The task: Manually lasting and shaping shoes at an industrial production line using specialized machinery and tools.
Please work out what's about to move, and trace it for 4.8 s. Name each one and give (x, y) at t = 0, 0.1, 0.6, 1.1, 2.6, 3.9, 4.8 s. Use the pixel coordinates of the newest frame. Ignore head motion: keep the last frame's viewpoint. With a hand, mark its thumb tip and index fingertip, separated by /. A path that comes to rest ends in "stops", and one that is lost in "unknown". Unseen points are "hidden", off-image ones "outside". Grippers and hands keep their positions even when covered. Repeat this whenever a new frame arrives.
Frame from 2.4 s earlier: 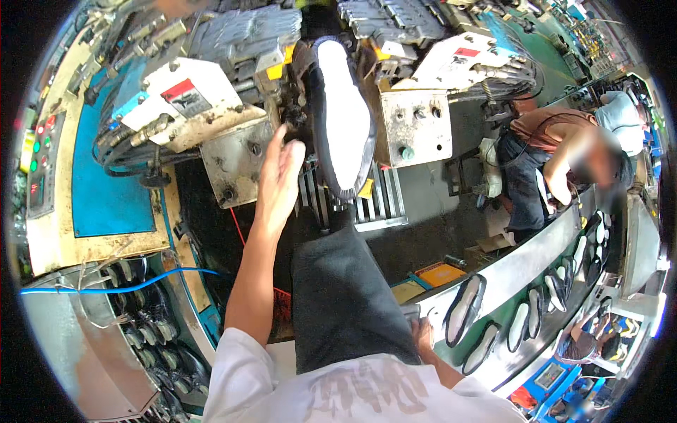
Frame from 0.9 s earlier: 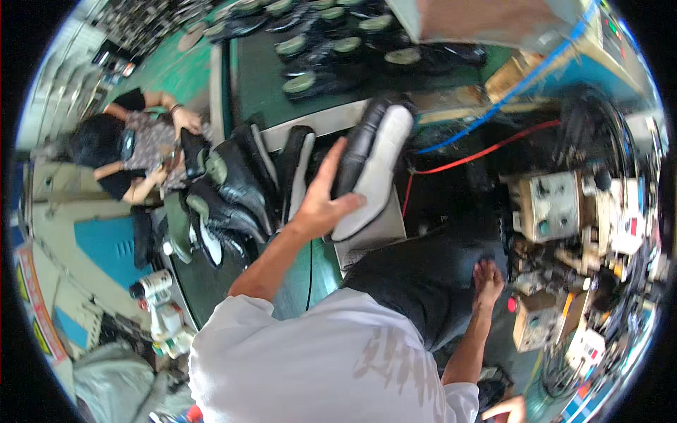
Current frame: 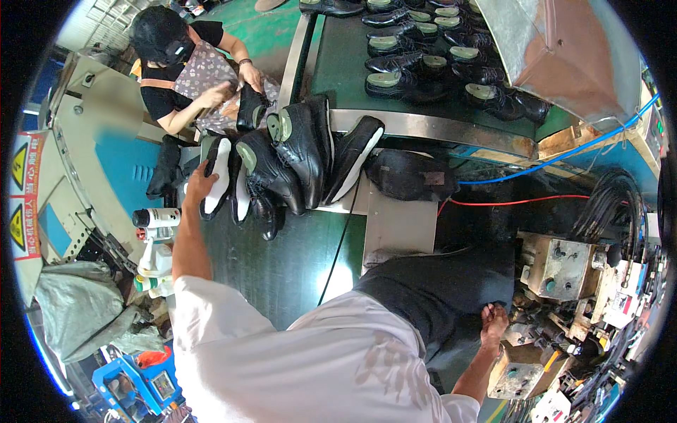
black shoe with white insole: (216, 176) (206, 177) (256, 193) hidden hidden hidden hidden
black shoe with white insole: (308, 394) (308, 394) (308, 394) (308, 394) (458, 348) (448, 344) (466, 344)
left hand: (214, 178)/(202, 160) (209, 178)/(200, 160) (267, 93)/(273, 82) (474, 327)/(473, 334) (499, 351)/(504, 347) (480, 337)/(480, 332) (497, 335)/(487, 330)
right hand: (499, 304)/(495, 302) (497, 303)/(494, 302) (483, 309)/(485, 304) (380, 385)/(384, 386) (483, 359)/(481, 360) (470, 359)/(470, 346) (425, 352)/(451, 348)

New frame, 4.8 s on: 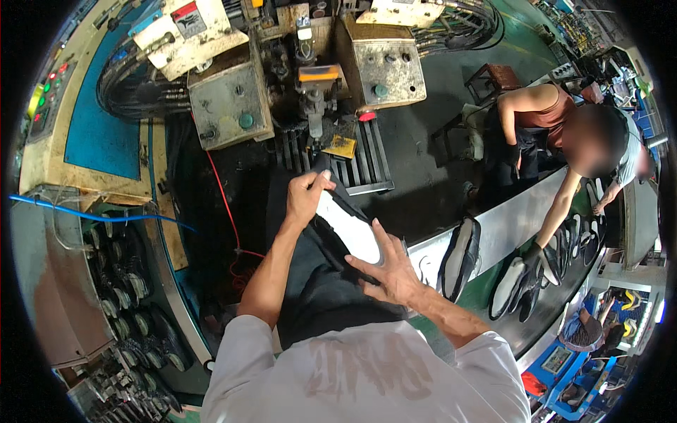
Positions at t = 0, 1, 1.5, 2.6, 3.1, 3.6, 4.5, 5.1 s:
black shoe with white insole: (347, 225) (304, 25) (302, 5) outside stops
black shoe with white insole: (508, 288) (508, 288) (508, 288) (508, 288) (508, 288) (520, 280) (444, 254) (345, 245)
left hand: (327, 174)/(330, 186) (306, 177)/(300, 166) (304, 178)/(301, 169) (297, 174)/(296, 168) (281, 161)/(281, 153) (273, 153)/(276, 147) (453, 215)/(452, 190) (324, 199)/(323, 179)
right hand: (367, 283)/(351, 260) (298, 80)/(299, 41) (289, 53)/(290, 14) (367, 157)/(370, 130) (469, 355)/(476, 358) (498, 297)/(507, 301) (430, 261)/(450, 246) (352, 211)/(364, 186)

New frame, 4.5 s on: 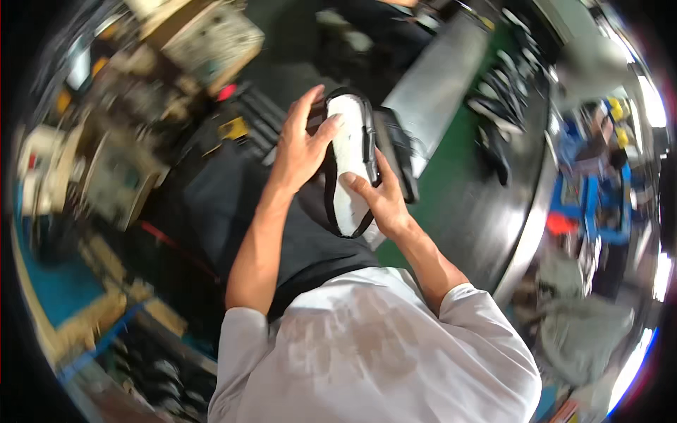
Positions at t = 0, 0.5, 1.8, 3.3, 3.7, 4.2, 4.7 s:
black shoe with white insole: (79, 66) (79, 66) (79, 66) (79, 66) (79, 66) (79, 66) (96, 141)
black shoe with white insole: (349, 164) (238, 229) (263, 222) (256, 209) (260, 200) (207, 142) (115, 56)
left hand: (336, 120)/(323, 97) (203, 198)/(195, 181) (222, 180)/(221, 162) (245, 181)/(226, 173) (226, 164)/(226, 159) (130, 141)/(134, 134) (79, 176)/(93, 144)
right hand: (350, 179)/(370, 150) (232, 190)/(229, 159) (244, 186)/(242, 155) (305, 253)/(274, 218) (309, 241)/(280, 220) (299, 203)/(279, 176) (137, 92)/(116, 69)

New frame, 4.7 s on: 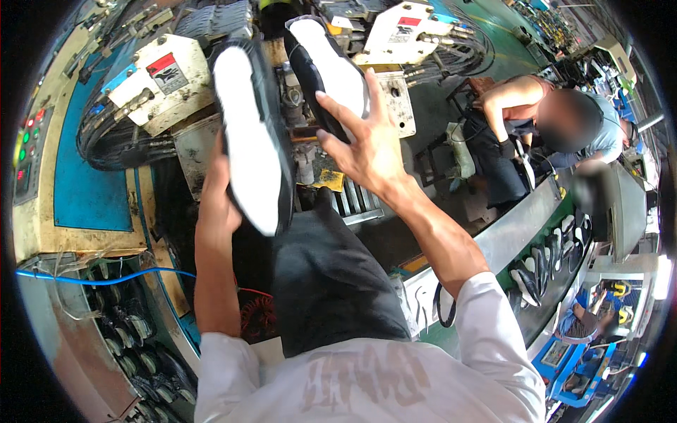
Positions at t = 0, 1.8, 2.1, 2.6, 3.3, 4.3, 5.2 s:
black shoe with white insole: (252, 137) (319, 268) (315, 270) (319, 272) (328, 275) stops
metal lasting pliers: (420, 305) hidden (423, 305) (421, 289) (335, 253) (343, 249) (336, 247)
left hand: (211, 153)/(235, 127) (317, 247)/(294, 225) (321, 239)/(308, 218) (324, 248)/(301, 222) (327, 250)/(305, 223) stops
right hand: (326, 136)/(323, 96) (406, 266)/(407, 254) (418, 316)/(428, 308) (427, 286)/(413, 285) (348, 255)/(360, 251) (347, 255)/(356, 263) (345, 244)/(352, 242)

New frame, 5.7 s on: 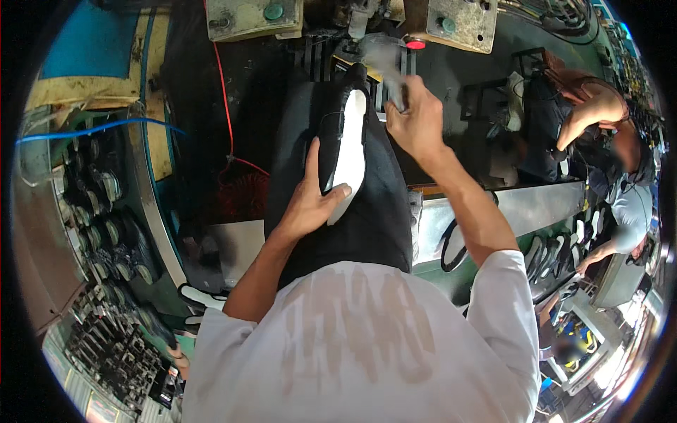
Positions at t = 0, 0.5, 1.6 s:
black shoe with white insole: (345, 150) (341, 166) (159, 303)
metal lasting pliers: (389, 76) (362, 101) (347, 127)
left hand: (346, 190)/(312, 144) (343, 193)/(310, 150) (190, 308)/(159, 317)
right hand: (387, 112)/(394, 101) (387, 129)/(389, 117) (361, 147)/(362, 136)

